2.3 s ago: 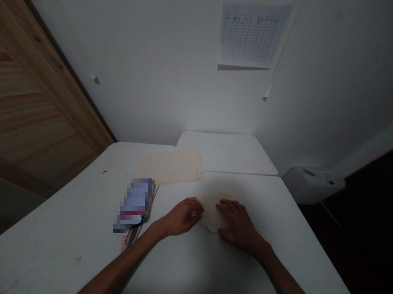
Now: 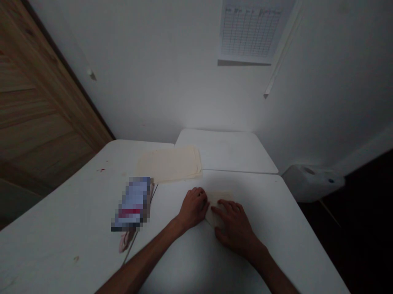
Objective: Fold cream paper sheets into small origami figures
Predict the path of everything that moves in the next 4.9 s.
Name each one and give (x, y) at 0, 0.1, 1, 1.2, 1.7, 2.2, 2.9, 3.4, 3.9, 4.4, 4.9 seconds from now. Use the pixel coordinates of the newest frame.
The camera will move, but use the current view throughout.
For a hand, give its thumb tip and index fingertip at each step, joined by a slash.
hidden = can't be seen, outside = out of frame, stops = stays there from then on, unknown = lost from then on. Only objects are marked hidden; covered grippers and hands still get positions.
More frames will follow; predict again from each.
left hand: (207, 203)/(207, 203) (208, 203)/(207, 203) (207, 203)/(207, 203) (207, 204)/(207, 202) (207, 203)/(207, 203) (204, 229)/(213, 222) (205, 234)/(214, 229) (197, 222)/(203, 217) (186, 209)/(191, 204) (193, 220)/(200, 211) (203, 236)/(212, 227)

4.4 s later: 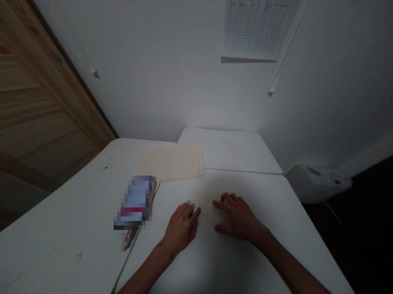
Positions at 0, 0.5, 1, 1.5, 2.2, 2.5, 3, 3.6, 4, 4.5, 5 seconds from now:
left hand: (195, 219)/(202, 210) (204, 236)/(215, 227) (189, 209)/(193, 202) (210, 219)/(215, 214) (212, 220)/(218, 211) (212, 221)/(218, 210) (212, 217)/(213, 200) (207, 204)/(204, 205) stops
right hand: (218, 230)/(214, 203) (216, 229)/(214, 203) (218, 230)/(214, 203) (223, 222)/(221, 201) (224, 211)/(217, 206) (223, 211)/(217, 206) (223, 216)/(217, 206) (222, 229)/(218, 205) (222, 229)/(218, 206) (220, 229)/(214, 225) (221, 233)/(214, 232)

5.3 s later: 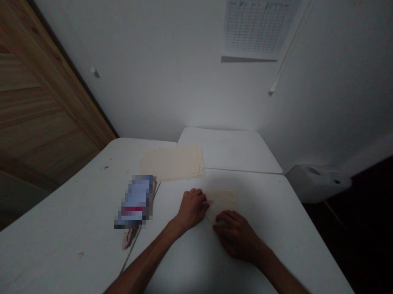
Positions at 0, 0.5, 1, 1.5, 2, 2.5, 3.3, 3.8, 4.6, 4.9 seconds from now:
left hand: (207, 205)/(205, 204) (207, 205)/(205, 203) (207, 205)/(205, 202) (207, 204)/(205, 202) (206, 202)/(204, 202) (205, 202)/(204, 202) (206, 202)/(204, 202) (206, 202)/(204, 202) (205, 202)/(205, 199) (205, 227)/(214, 221)
right hand: (221, 236)/(216, 234) (216, 230)/(217, 233) (216, 229)/(214, 204) stops

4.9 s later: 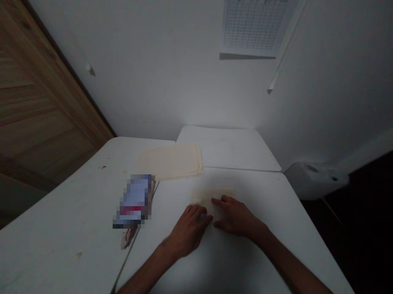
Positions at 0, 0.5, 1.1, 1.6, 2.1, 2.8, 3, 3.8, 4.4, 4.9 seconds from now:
left hand: (204, 225)/(213, 219) (204, 232)/(217, 222) (203, 232)/(216, 221) (199, 225)/(207, 216) (188, 208)/(191, 200) (211, 218)/(214, 211) (213, 219)/(216, 206) (215, 224)/(219, 219) (217, 225)/(216, 225) (214, 234)/(217, 231)
right hand: (217, 226)/(213, 200) (216, 225)/(213, 200) (216, 225)/(212, 200) (216, 227)/(212, 200) (217, 226)/(212, 200) (223, 226)/(219, 202) (232, 211)/(230, 196) (235, 204)/(237, 191) (238, 205)/(235, 193) (241, 224)/(233, 227)

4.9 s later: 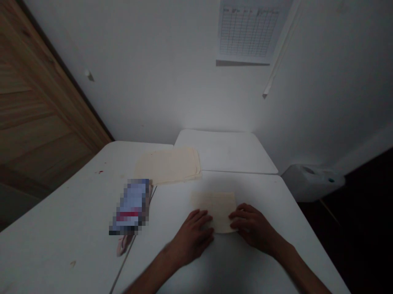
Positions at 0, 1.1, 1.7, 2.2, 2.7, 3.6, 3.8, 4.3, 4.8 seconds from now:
left hand: (212, 238)/(215, 235) (209, 229)/(214, 230) (213, 224)/(213, 226) (212, 224)/(214, 219) (213, 225)/(214, 220) (213, 227)/(214, 221) stops
right hand: (239, 228)/(231, 231) (218, 208)/(215, 197) (218, 204)/(215, 194) (217, 203)/(215, 193) (217, 204)/(214, 192) (217, 202)/(216, 193) (222, 208)/(218, 206) (227, 231)/(214, 228) (227, 228)/(218, 222)

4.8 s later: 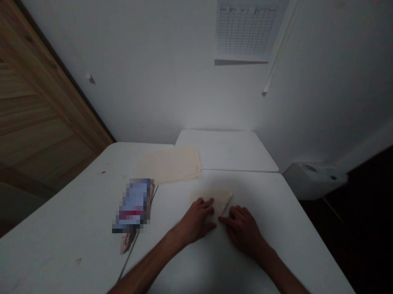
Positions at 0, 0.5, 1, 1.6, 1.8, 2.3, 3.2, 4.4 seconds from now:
left hand: (214, 228)/(214, 218) (213, 228)/(213, 219) (213, 225)/(216, 219) (210, 218)/(213, 219) (208, 212)/(214, 215) (205, 204)/(207, 193) (205, 203)/(209, 191) (203, 209)/(211, 204)
right hand: (228, 225)/(219, 220) (236, 207)/(231, 200) (224, 214)/(215, 205) (234, 204)/(232, 200) (225, 198)/(224, 194) (217, 201)/(214, 188) (217, 201)/(216, 193) (221, 204)/(211, 201)

